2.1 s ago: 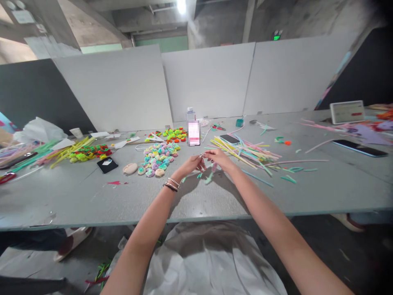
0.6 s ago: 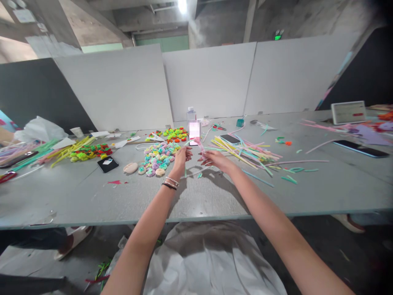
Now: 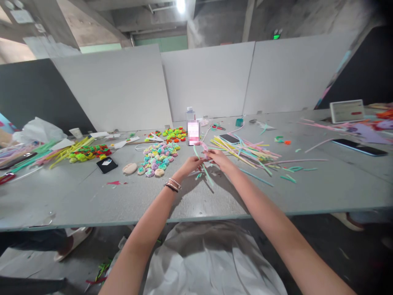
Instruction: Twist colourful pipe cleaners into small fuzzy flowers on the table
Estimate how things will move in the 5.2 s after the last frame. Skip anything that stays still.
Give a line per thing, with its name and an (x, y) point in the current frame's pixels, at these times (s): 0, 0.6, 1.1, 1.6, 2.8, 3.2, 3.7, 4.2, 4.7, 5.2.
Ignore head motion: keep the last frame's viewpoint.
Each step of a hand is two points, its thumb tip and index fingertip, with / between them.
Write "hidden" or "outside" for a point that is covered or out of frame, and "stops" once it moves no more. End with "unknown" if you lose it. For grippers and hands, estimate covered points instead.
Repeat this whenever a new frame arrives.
pink and mint-green pipe cleaner flower: (203, 154) (203, 154) (202, 153) (202, 153) (199, 152) (199, 152) (198, 152) (194, 150) stops
left hand: (206, 160)/(207, 164) (208, 159)/(207, 162) (204, 157)/(204, 158) (206, 158)/(205, 160) (206, 157)/(204, 157) (203, 156)/(203, 156) (206, 159)/(206, 160) (198, 149)/(199, 152) stops

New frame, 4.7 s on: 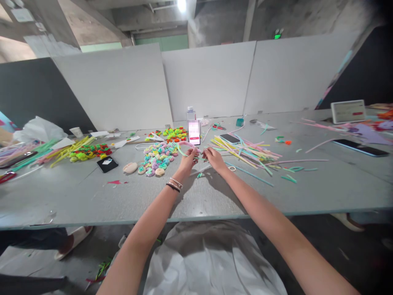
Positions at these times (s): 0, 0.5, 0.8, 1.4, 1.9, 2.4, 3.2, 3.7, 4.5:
pink and mint-green pipe cleaner flower: (190, 149) (192, 149) (191, 151) (188, 150) (185, 151) (187, 150) (195, 144) (195, 149) (200, 152)
right hand: (204, 150)/(204, 155) (202, 153)/(202, 159) (202, 155)/(201, 158) (200, 157)/(201, 160) (201, 158)/(202, 161) (201, 158)/(202, 161) (212, 148)/(212, 150) (218, 145)/(216, 148) (205, 153)/(205, 144)

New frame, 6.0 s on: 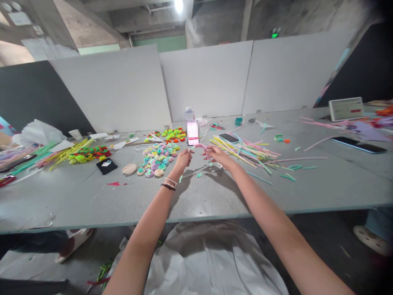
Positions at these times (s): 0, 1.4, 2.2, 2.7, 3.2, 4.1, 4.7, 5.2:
left hand: (190, 150)/(192, 154) (197, 156)/(198, 159) (201, 156)/(205, 158) (201, 152)/(204, 154) (198, 150)/(199, 156) (195, 148)/(198, 153) (203, 153)/(205, 160) (202, 153)/(205, 157)
right hand: (204, 151)/(202, 150) (201, 154)/(201, 158) (199, 154)/(199, 161) (199, 156)/(194, 158) (196, 159)/(197, 166) (192, 161)/(193, 168) (199, 156)/(196, 160) (198, 157)/(198, 161)

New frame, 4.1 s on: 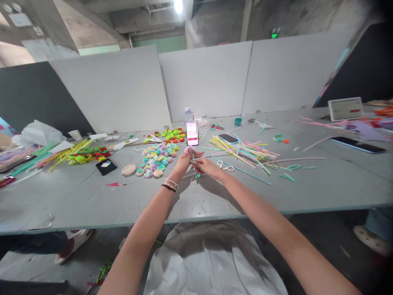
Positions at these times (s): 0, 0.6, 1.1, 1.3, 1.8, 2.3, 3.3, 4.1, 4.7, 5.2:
pink and mint-green pipe cleaner flower: (190, 153) (196, 151) (196, 152) (194, 152) (191, 151) (188, 152) (194, 155) (196, 157) stops
left hand: (194, 148)/(197, 154) (202, 153)/(204, 160) (201, 154)/(204, 158) (200, 154)/(203, 158) (196, 152)/(198, 154) (194, 150)/(195, 152) (199, 156)/(198, 161) (195, 161)/(195, 166) (196, 161)/(197, 166) (200, 162)/(201, 168)
right hand: (191, 162)/(192, 169) (198, 156)/(195, 161) (197, 157)/(197, 162) (197, 157)/(198, 163) (194, 159)/(197, 168) (193, 161)/(194, 169) (201, 151)/(198, 150) (196, 156)/(195, 156) (197, 158)/(194, 153) (197, 158)/(196, 159)

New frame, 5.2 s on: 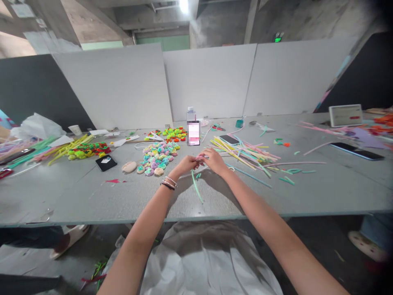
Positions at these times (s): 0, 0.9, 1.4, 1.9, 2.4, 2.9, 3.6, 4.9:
left hand: (201, 162)/(202, 167) (198, 151)/(200, 154) (198, 152)/(199, 155) (197, 151)/(198, 154) (200, 152)/(202, 155) (201, 156)/(199, 162) (196, 158)/(197, 163) (199, 156)/(195, 164)
right hand: (199, 158)/(197, 159) (194, 159)/(195, 161) (195, 160)/(194, 163) (197, 161)/(196, 166) (194, 159)/(193, 162) (197, 163)/(201, 167) (200, 162)/(200, 164) (204, 158)/(203, 160)

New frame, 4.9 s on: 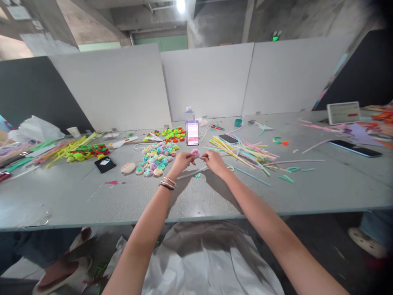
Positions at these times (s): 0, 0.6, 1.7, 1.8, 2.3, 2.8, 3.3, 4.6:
left hand: (198, 156)/(194, 164) (197, 154)/(196, 159) (198, 153)/(198, 158) (200, 155)/(200, 162) (198, 149)/(199, 157) (199, 151)/(201, 153) (200, 154)/(199, 159) (192, 146)/(194, 151)
right hand: (203, 158)/(202, 160) (201, 160)/(199, 162) (197, 158)/(197, 159) (198, 158)/(197, 159) (196, 157)/(196, 161) stops

